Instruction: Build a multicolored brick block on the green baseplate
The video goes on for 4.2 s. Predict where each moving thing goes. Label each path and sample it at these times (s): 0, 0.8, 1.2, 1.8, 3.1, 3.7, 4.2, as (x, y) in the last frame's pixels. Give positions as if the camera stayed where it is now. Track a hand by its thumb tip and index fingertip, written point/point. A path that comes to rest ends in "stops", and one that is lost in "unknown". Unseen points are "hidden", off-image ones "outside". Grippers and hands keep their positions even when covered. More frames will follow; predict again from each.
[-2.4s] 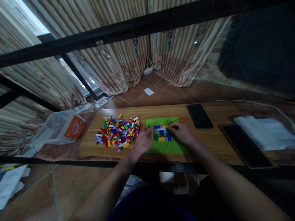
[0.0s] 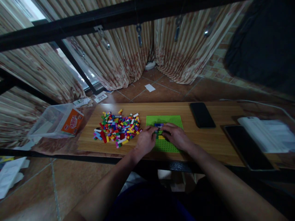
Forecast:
right hand: (163, 133)/(159, 132) (164, 132)/(157, 133) (163, 133)/(158, 129) (161, 132)/(160, 127) stops

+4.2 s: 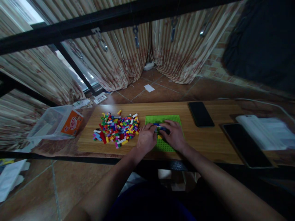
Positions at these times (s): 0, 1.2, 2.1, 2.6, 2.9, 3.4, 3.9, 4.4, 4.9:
left hand: (155, 133)/(158, 128) (153, 136)/(156, 128) (154, 139)/(158, 129) (162, 139)/(160, 130) (162, 138)/(160, 129) (162, 143)/(158, 129) (113, 150)/(112, 145) (123, 148)/(119, 140) (128, 146)/(129, 141)
right hand: (161, 130)/(159, 126) (160, 131)/(158, 128) (161, 129)/(158, 129) (170, 123)/(166, 124) (169, 126)/(166, 127) (174, 133)/(171, 133) stops

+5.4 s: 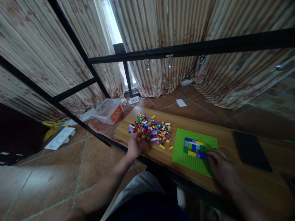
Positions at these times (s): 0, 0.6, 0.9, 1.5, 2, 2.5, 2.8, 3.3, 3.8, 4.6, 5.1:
small red brick: hidden hidden hidden hidden (187, 146) (197, 150) (205, 147) (198, 149) stops
left hand: (142, 138)/(143, 133) (150, 140)/(155, 134) (151, 138)/(154, 134) (152, 136)/(155, 135) (190, 148)/(187, 147) (201, 152)/(200, 146) (189, 148)/(192, 142) (187, 153)/(194, 146) (188, 155)/(195, 148) (188, 158)/(196, 150) (190, 157)/(196, 150)
right hand: (208, 157)/(206, 155) (208, 156)/(205, 156) (208, 155)/(205, 155) (209, 155)/(204, 155) (200, 155)/(197, 147) (199, 154)/(195, 149) (205, 150)/(204, 147) (200, 151)/(198, 148) (199, 152)/(197, 148) (202, 148)/(201, 149) (201, 148)/(200, 150)

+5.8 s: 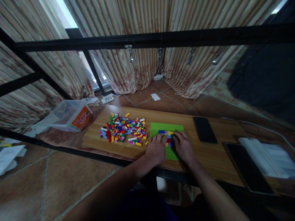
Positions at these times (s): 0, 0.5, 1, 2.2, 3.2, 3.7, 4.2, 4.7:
small pink brick: hidden hidden hidden hidden hidden hidden (153, 147) (157, 158)
left hand: (164, 149)/(167, 137) (164, 143)/(168, 134) (164, 141)/(168, 134) (151, 149)/(155, 140) (140, 142)/(143, 136) (138, 142)/(140, 140) (152, 149)/(151, 147) (158, 159)/(157, 159)
right hand: (174, 137)/(172, 133) (175, 137)/(171, 133) (174, 135)/(172, 134) (185, 139)/(183, 137) (183, 144)/(180, 143) (182, 143)/(180, 143) (165, 152)/(163, 145) (156, 160)/(154, 157)

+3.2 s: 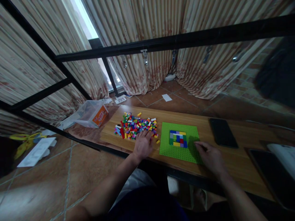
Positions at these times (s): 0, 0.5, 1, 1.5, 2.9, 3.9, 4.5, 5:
small pink brick: hidden hidden (165, 145) (168, 156) (179, 148) (152, 137) hidden hidden
left hand: (151, 140)/(154, 135) (149, 140)/(152, 138) (163, 146)/(163, 145) (170, 157)/(168, 157) (142, 140)/(146, 136) (140, 143)/(143, 141) (139, 143)/(142, 141) (139, 138)/(140, 131)
right hand: (196, 145)/(193, 144) (196, 144)/(193, 144) (177, 151)/(174, 144) (168, 158)/(165, 155) (177, 150)/(177, 147) (152, 138)/(151, 136) (148, 121)/(147, 121) (145, 129)/(144, 128)

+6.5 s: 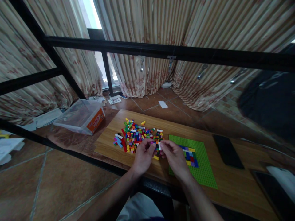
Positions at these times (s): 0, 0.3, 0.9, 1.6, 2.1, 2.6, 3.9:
small white brick: (160, 146) (158, 150) (192, 159) (208, 168) (195, 162) (188, 170) (187, 158)
left hand: (157, 143)/(155, 143) (160, 145)/(158, 145) (152, 134)/(155, 131) (155, 141)/(158, 137) (190, 163)/(190, 161) (186, 170)/(187, 172) (180, 163)/(184, 157)
right hand: (161, 143)/(159, 143) (159, 147)/(157, 148) (192, 160)/(191, 156) (207, 168)/(209, 168) (197, 165)/(194, 161) (191, 173)/(185, 172) (191, 159)/(187, 157)

